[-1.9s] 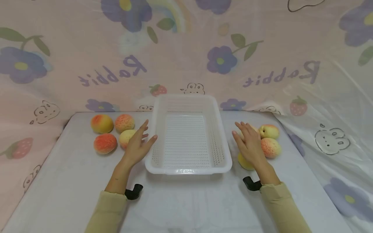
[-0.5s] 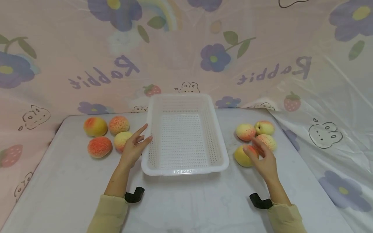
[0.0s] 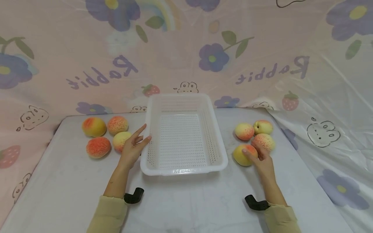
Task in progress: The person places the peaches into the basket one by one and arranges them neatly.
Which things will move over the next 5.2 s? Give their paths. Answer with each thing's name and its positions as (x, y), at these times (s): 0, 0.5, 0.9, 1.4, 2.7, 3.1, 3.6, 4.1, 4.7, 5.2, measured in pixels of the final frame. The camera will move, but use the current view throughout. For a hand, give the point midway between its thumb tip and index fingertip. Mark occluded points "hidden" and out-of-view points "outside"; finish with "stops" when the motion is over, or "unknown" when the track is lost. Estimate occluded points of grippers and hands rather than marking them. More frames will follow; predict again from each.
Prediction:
yellow peach with red patch: (245, 155) (245, 155) (246, 155) (246, 154) (236, 127) (228, 120) (220, 113) (208, 110) (198, 108) (191, 107)
right hand: (252, 146) (251, 148) (251, 149) (251, 147) (240, 119) (232, 110) (223, 105) (211, 102) (201, 101) (194, 100)

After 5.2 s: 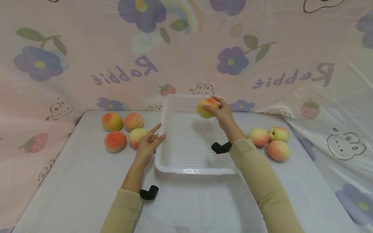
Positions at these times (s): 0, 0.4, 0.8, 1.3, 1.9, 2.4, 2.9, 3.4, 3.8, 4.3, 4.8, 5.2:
yellow peach with red patch: (207, 108) (205, 108) (203, 111) (198, 112) (190, 114) (183, 116) stops
right hand: (210, 101) (206, 102) (204, 104) (200, 106) (191, 108) (184, 111) (183, 111) (188, 108) (192, 106) (198, 108) (205, 113) (215, 116)

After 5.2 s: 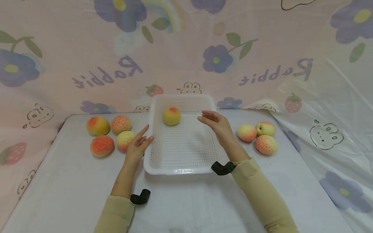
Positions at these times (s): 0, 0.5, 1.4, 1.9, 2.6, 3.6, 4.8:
right hand: (202, 115) (219, 116) (246, 119) (250, 121) (251, 122) (246, 127) (251, 119)

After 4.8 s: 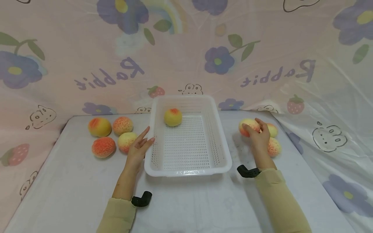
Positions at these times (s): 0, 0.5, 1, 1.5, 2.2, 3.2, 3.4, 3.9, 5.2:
small cream and red peach: (249, 127) (249, 120) (242, 116) (235, 110) (218, 105) (198, 104) (196, 105) (192, 110) (190, 116)
right hand: (253, 121) (255, 114) (246, 109) (239, 103) (221, 98) (201, 98) (198, 99) (195, 105) (192, 110)

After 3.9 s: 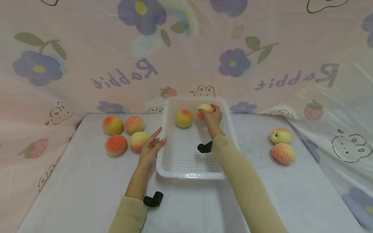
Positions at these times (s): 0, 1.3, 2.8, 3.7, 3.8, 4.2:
right hand: (207, 107) (203, 111) (209, 108) (223, 113) (226, 114) (236, 116)

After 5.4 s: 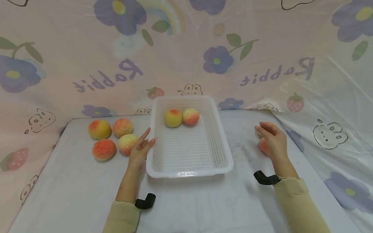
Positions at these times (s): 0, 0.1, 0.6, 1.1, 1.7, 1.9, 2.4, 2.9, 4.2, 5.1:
large red-speckled cream peach: (270, 146) (270, 146) (270, 146) (270, 146) (270, 146) (270, 145) (270, 145) (271, 146) (262, 136) (243, 124)
right hand: (260, 125) (263, 126) (275, 132) (280, 134) (280, 138) (280, 139) (276, 140) (276, 141) (265, 130) (247, 117)

